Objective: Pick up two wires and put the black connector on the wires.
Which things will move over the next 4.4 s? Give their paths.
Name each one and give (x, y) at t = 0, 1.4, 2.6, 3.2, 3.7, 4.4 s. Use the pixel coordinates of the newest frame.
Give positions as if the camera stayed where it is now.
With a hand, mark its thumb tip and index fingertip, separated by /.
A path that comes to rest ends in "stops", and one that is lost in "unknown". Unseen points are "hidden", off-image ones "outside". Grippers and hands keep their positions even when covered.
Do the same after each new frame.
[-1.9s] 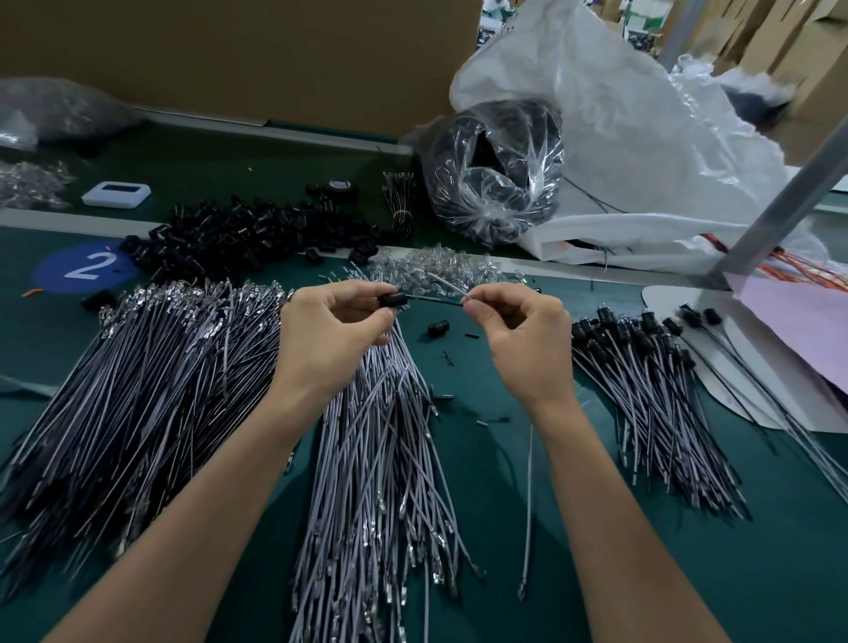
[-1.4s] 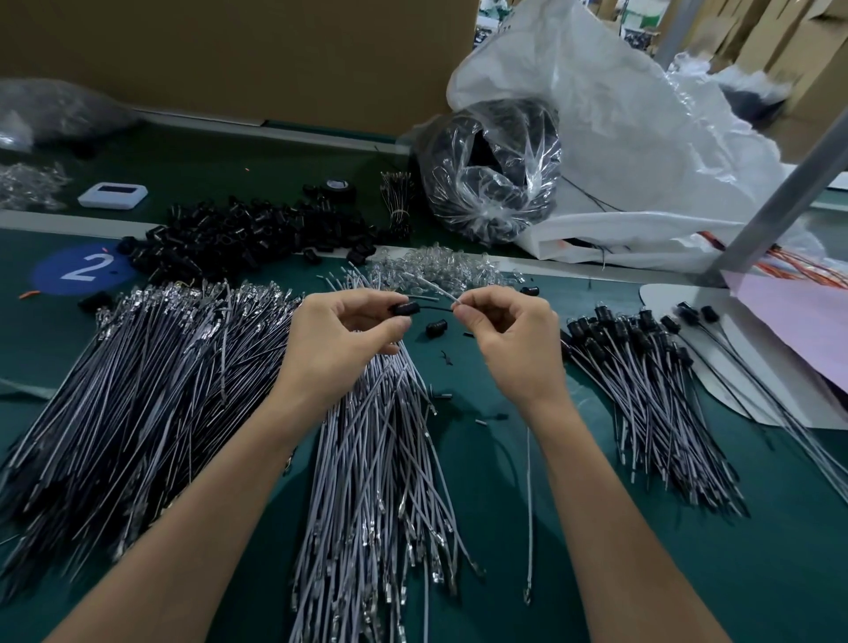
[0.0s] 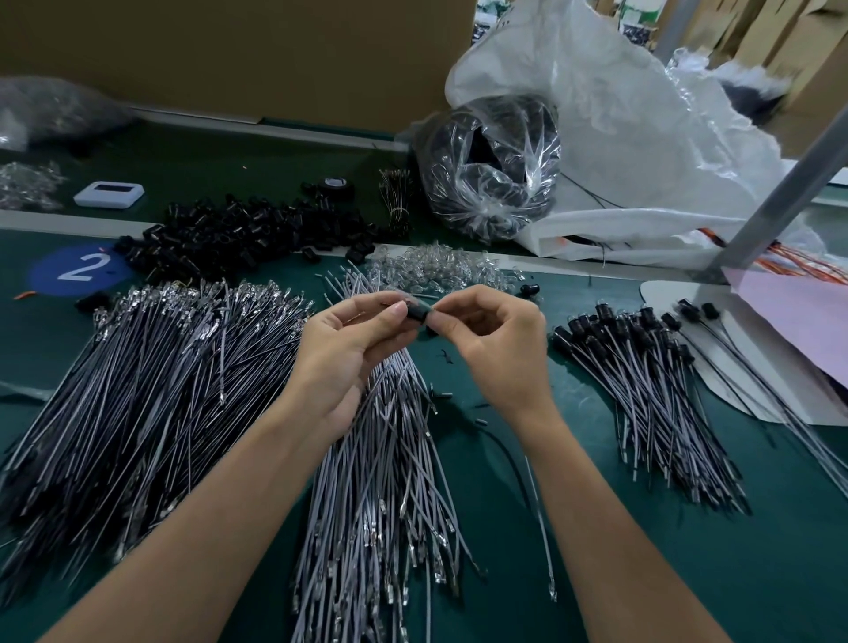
black connector: (415, 312) (376, 291) (395, 304) (407, 308) (414, 315) (415, 319)
pair of gray wires: (517, 427) (452, 339) (422, 318) (420, 320) stops
left hand: (403, 312)/(405, 301) (365, 296)/(362, 272) (383, 304)/(382, 291) (398, 306)/(378, 299) (414, 311)/(389, 301) (415, 318)/(396, 308)
right hand: (430, 316)/(431, 311) (446, 323)/(443, 328) (429, 320)/(432, 326) (426, 319)/(430, 329) (428, 318)/(427, 320) (429, 321)/(427, 327)

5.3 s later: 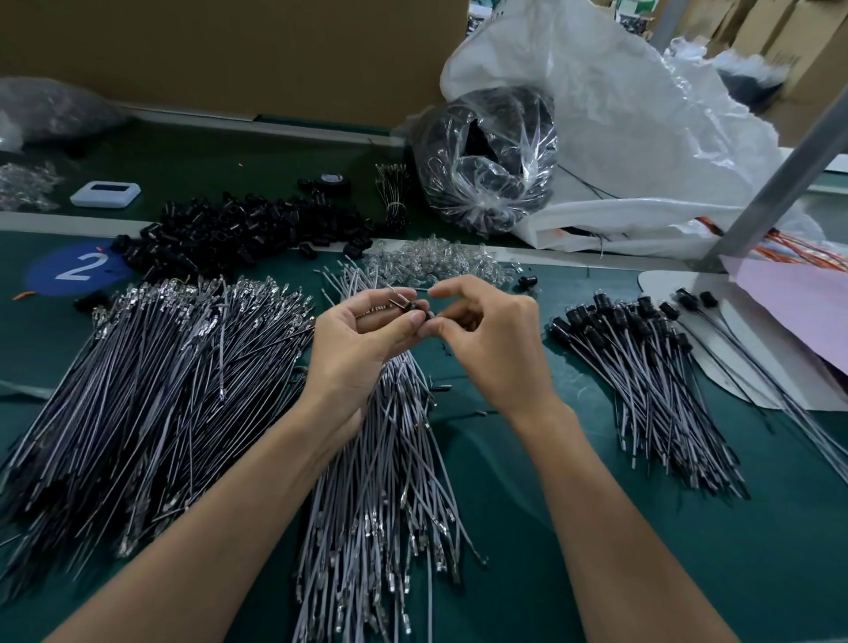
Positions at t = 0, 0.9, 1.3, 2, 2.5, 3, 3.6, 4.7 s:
black connector: (424, 314) (445, 314) (478, 304) (446, 305) (422, 306) (420, 309) (409, 307) (403, 308)
pair of gray wires: (404, 305) (366, 284) (341, 269) (687, 308) (469, 426) (465, 428) stops
left hand: (422, 318)/(414, 295) (274, 245)/(288, 247) (206, 241)/(221, 243) (162, 197)/(287, 214) (418, 312)/(426, 295) (420, 303)/(422, 287) (407, 287)/(407, 282) (396, 278)/(395, 274)
right hand: (423, 320)/(431, 294) (441, 324)/(456, 321) (464, 318)/(487, 313) (693, 219)/(665, 202) (408, 328)/(422, 286) (409, 325)/(407, 332) stops

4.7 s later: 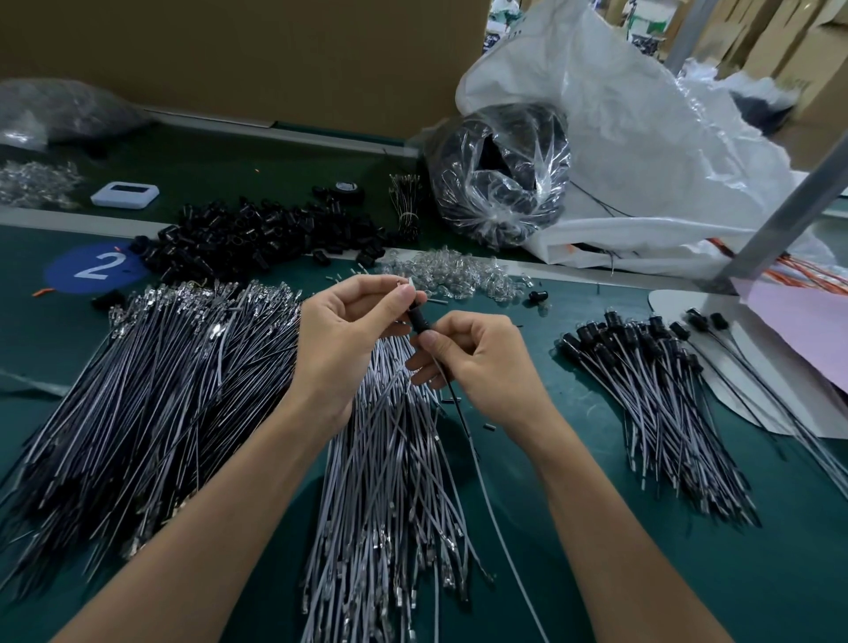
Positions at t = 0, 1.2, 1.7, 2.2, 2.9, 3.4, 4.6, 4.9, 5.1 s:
black connector: (417, 320) (414, 318) (414, 315) (433, 297) (428, 284) (429, 301) (419, 306) stops
pair of gray wires: (472, 444) (482, 446) (484, 446) (490, 446) (488, 444) (489, 447) (485, 444) (492, 446) (493, 449)
left hand: (413, 290)/(412, 286) (413, 296)/(415, 286) (413, 298)/(418, 294) (439, 310)/(438, 279) (436, 302)/(442, 277) (424, 287)/(426, 275) (411, 292)/(421, 282) (408, 293)/(410, 286) (407, 294)/(410, 290)
right hand: (421, 337)/(418, 349) (415, 337)/(409, 340) (413, 327)/(402, 328) (429, 318)/(422, 324) (427, 313)/(428, 325) (426, 315)/(422, 315) (422, 325)/(423, 331) (421, 326)/(425, 330) (421, 328)/(427, 336)

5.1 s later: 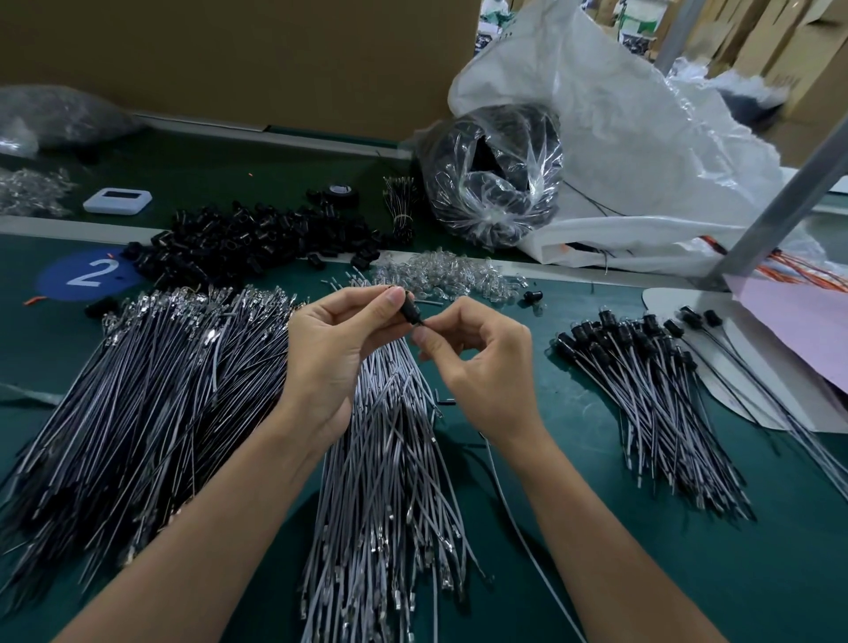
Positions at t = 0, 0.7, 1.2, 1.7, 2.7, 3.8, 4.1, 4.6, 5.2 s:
black connector: (411, 312) (410, 306) (411, 311) (414, 311) (420, 308) (403, 286) (398, 284) (384, 278) (383, 301)
pair of gray wires: (489, 449) (482, 446) (486, 448) (484, 446) (493, 447) (485, 458) (483, 462) (478, 463) (402, 481)
left hand: (401, 297)/(404, 292) (396, 295)/(407, 285) (399, 300)/(410, 289) (411, 298)/(412, 290) (416, 307)/(418, 284) (416, 305)/(426, 286) (410, 301)/(422, 287) (392, 288)/(405, 284) (381, 304)/(380, 298)
right hand: (416, 330)/(422, 338) (415, 327)/(418, 327) (417, 328)/(421, 333) (414, 329)/(411, 323) (417, 323)/(416, 329) (402, 333)/(409, 343) (397, 335)/(407, 351) (387, 338)/(395, 352) (476, 303)/(453, 288)

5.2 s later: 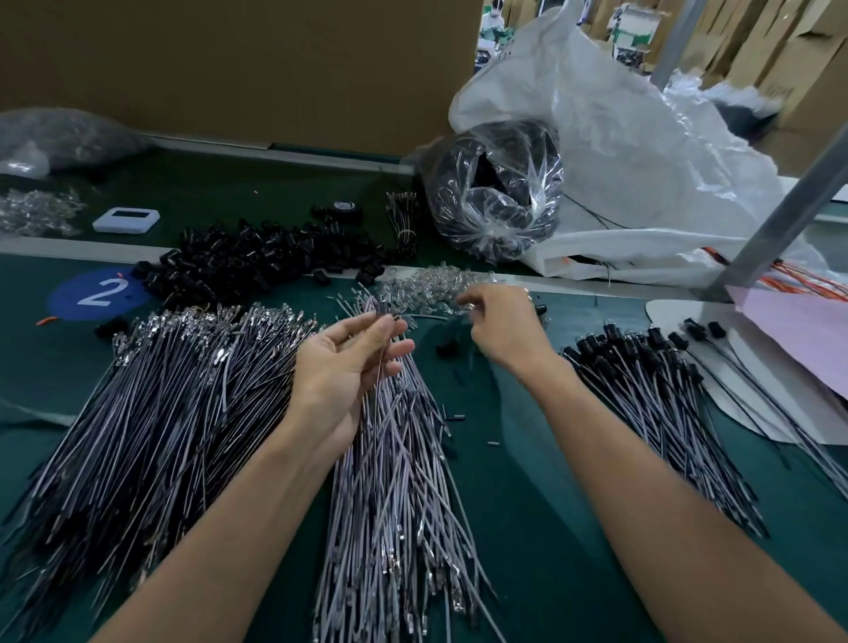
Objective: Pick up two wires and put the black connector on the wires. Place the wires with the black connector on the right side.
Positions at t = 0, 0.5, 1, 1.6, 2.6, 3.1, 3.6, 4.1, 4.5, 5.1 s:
black connector: (390, 318) (422, 331) (439, 342) (444, 351) (455, 372) (596, 350) (708, 333) stops
pair of gray wires: (408, 497) (402, 499) (410, 514) (407, 518) (406, 529) (573, 480) (786, 417) stops
small clear bulb: hidden (460, 307) (454, 328) (454, 339) (464, 365) hidden hidden hidden hidden hidden
long light gray wire: hidden hidden hidden hidden hidden hidden hidden hidden (404, 432) (460, 409)
left hand: (388, 322)/(387, 315) (432, 350)/(421, 328) (441, 358)/(440, 340) (443, 369)/(446, 351) (452, 384)/(456, 361) (434, 314)/(434, 305) (360, 308)/(359, 310) (388, 345)/(382, 325) (402, 371)/(387, 329) (402, 372)/(395, 336)
right hand: (480, 317)/(457, 303) (475, 314)/(458, 308) (466, 325)/(453, 321) (454, 336)/(451, 325) (460, 370)/(472, 368) unknown

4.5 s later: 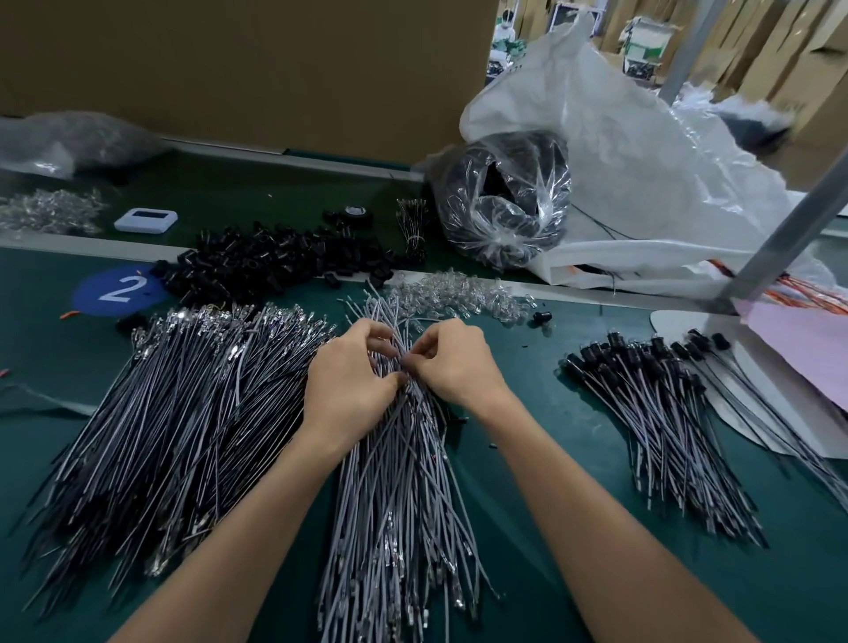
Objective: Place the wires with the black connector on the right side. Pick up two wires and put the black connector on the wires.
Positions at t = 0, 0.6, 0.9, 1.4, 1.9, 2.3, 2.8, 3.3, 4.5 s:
long light gray wire: (408, 431) (464, 410) (487, 427) (531, 403) (582, 377) (528, 424) (498, 428) (507, 431) (489, 446)
short dark gray wire: hidden hidden hidden (510, 492) (452, 367) (395, 245) (481, 343) (477, 359) (448, 368)
left hand: (408, 371)/(395, 330) (408, 372)/(402, 337) (476, 388)/(482, 370) (483, 494)/(487, 490) (338, 348)/(348, 338) (418, 297)/(419, 274) (488, 395)/(491, 379) (497, 407)/(503, 384) (418, 306)/(426, 308)
right hand: (403, 355)/(408, 363) (488, 299)/(482, 292) (537, 282)/(525, 277) outside (566, 297)/(546, 295) (509, 322)/(496, 323) (491, 322)/(480, 322) (468, 334)/(460, 340) (442, 366)/(433, 364)

